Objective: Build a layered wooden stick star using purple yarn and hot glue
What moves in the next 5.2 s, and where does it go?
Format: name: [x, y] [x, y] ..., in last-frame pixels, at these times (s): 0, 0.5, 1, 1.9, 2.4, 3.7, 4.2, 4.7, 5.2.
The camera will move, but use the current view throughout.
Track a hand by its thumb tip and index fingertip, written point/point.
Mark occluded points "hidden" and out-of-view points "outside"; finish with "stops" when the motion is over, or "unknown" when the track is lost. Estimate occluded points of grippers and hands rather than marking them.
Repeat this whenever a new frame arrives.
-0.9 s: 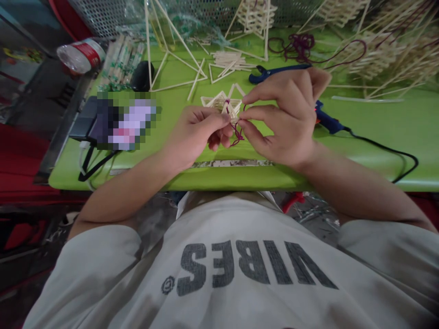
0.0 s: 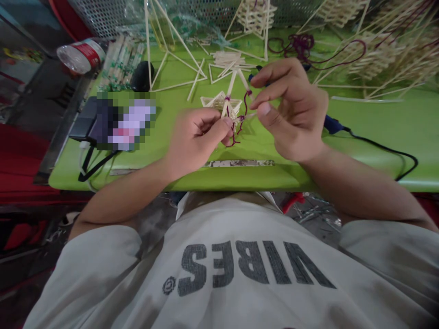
small stick triangle with purple yarn: [239, 101] [239, 100] [234, 101] [239, 115] [239, 121] [238, 117] [237, 107] [239, 101] [236, 98]
left hand: [232, 117]/[228, 140] [233, 118]/[231, 141] [226, 104]/[221, 128] [232, 116]/[227, 123] [242, 120]/[231, 135] [235, 121]/[233, 126] [236, 121]/[238, 120] [233, 124]/[235, 119] [228, 122]/[233, 116]
right hand: [263, 112]/[251, 109] [241, 130]/[239, 109] [238, 152]/[236, 97] [249, 130]/[239, 107] [245, 131]/[235, 116] [241, 128]/[236, 111] [249, 125]/[240, 118] [246, 132]/[239, 123] [248, 119]/[248, 121]

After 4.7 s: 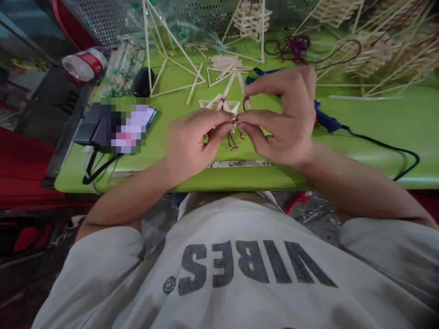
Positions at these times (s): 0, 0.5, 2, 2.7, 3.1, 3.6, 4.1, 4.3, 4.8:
small stick triangle with purple yarn: [235, 103] [232, 101] [228, 112] [234, 101] [230, 104] [228, 109] [225, 115] [230, 110] [236, 100]
left hand: [230, 126]/[232, 120] [225, 124]/[230, 118] [243, 148]/[233, 126] [243, 132]/[228, 133] [239, 131]/[232, 119] [242, 129]/[230, 128] [248, 144]/[238, 126] [245, 131]/[235, 130] [226, 106]/[220, 124]
right hand: [242, 133]/[236, 124] [244, 120]/[245, 122] [242, 112]/[253, 133] [249, 96]/[253, 121] [243, 97]/[250, 120] [241, 102]/[249, 125] [238, 110]/[247, 133] [243, 103]/[251, 126] [249, 93]/[254, 118]

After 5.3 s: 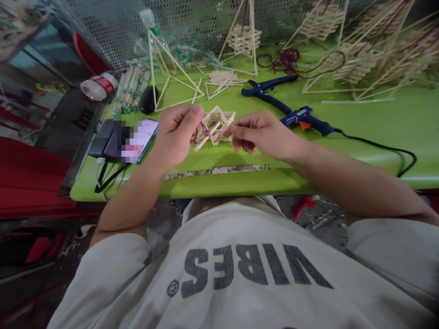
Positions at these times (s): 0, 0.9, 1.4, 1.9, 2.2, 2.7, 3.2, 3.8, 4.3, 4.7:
small stick triangle with purple yarn: [211, 133] [227, 139] [222, 139] [226, 129] [226, 122] [226, 118] [218, 121] stops
left hand: [204, 108]/[193, 134] [215, 115]/[195, 139] [203, 110]/[196, 134] [194, 95]/[188, 120] [223, 91]/[207, 116] [233, 53]/[204, 90] [221, 65]/[198, 89] [225, 66]/[203, 90] [221, 64]/[198, 92] [216, 67]/[200, 93]
right hand: [222, 130]/[228, 141] [217, 153]/[217, 139] [217, 154]/[215, 140] [217, 143]/[219, 127] [218, 136]/[221, 120] [218, 128]/[222, 115] [222, 141]/[223, 103] [217, 136]/[226, 105] [216, 138]/[223, 107] [216, 139]/[222, 112]

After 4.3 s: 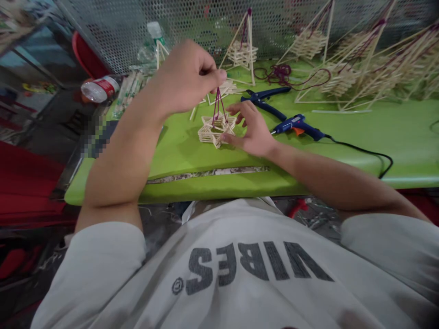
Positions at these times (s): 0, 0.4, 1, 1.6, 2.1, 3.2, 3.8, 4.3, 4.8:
left hand: [229, 73]/[207, 97] [224, 75]/[208, 98] [229, 86]/[201, 101] [229, 88]/[211, 106] [196, 94]/[191, 102] [211, 127]/[208, 105] [213, 121]/[214, 110] [216, 123]/[210, 113] [217, 125]/[211, 109]
right hand: [220, 140]/[226, 112] [220, 141]/[225, 117] [227, 129]/[226, 124] [223, 129]/[227, 121] [225, 130]/[226, 123] [209, 119]/[217, 118] [206, 89]/[220, 99] [237, 86]/[231, 97] [227, 118]/[217, 124]

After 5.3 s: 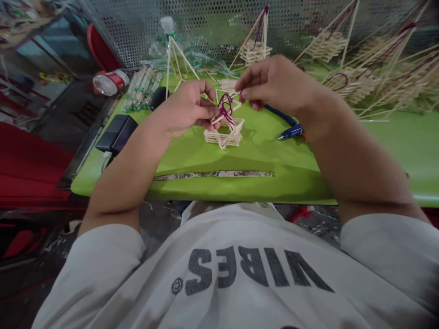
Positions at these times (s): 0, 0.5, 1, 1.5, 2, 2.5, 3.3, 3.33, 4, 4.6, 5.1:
small stick triangle with purple yarn: [224, 113] [220, 96] [220, 97] [221, 107] [226, 123] [225, 125] [233, 149] [233, 149] [238, 148] [241, 148] [241, 147]
layered wooden stick star: [224, 133] [224, 133] [224, 133] [224, 133] [224, 133] [227, 131] [236, 151] [236, 151] [241, 147] stops
left hand: [219, 116]/[213, 100] [226, 104]/[213, 100] [216, 103]/[207, 93] [217, 111]/[214, 102] [224, 117]/[218, 116] [216, 143]/[216, 119] [222, 160]/[229, 143] [223, 162]/[230, 144] [228, 152]/[228, 155] [235, 154]/[231, 156] [230, 158]/[229, 153]
right hand: [236, 100]/[236, 96] [211, 110]/[222, 112] [228, 113]/[247, 117] [237, 110]/[236, 101] [227, 128]/[235, 126] [233, 124]/[238, 123] [248, 152]/[247, 150] [250, 152]/[248, 151] [251, 152]/[242, 154] [252, 151]/[253, 152] [254, 149]/[251, 151]

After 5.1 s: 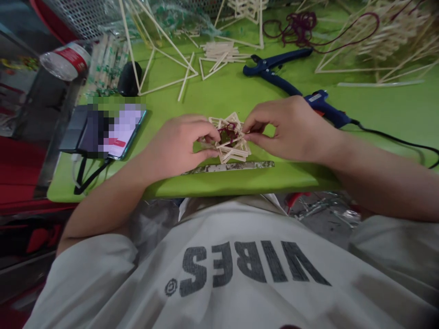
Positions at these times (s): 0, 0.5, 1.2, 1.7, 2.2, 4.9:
left hand: [217, 151]/[217, 144] [217, 145]/[224, 154] [224, 167]/[226, 170] [225, 263]/[219, 282] unknown
right hand: [246, 137]/[243, 139] [247, 136]/[241, 143] [260, 118]/[244, 126] [258, 115]/[254, 102] [247, 155]/[266, 114] unknown

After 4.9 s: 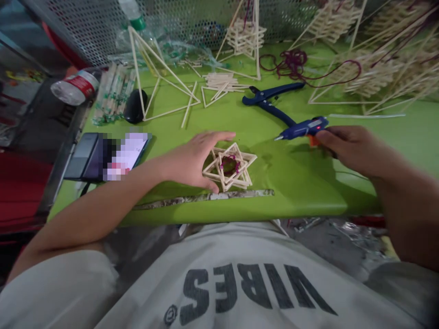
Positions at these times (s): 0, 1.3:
left hand: [219, 194]/[234, 136] [230, 185]/[232, 154]

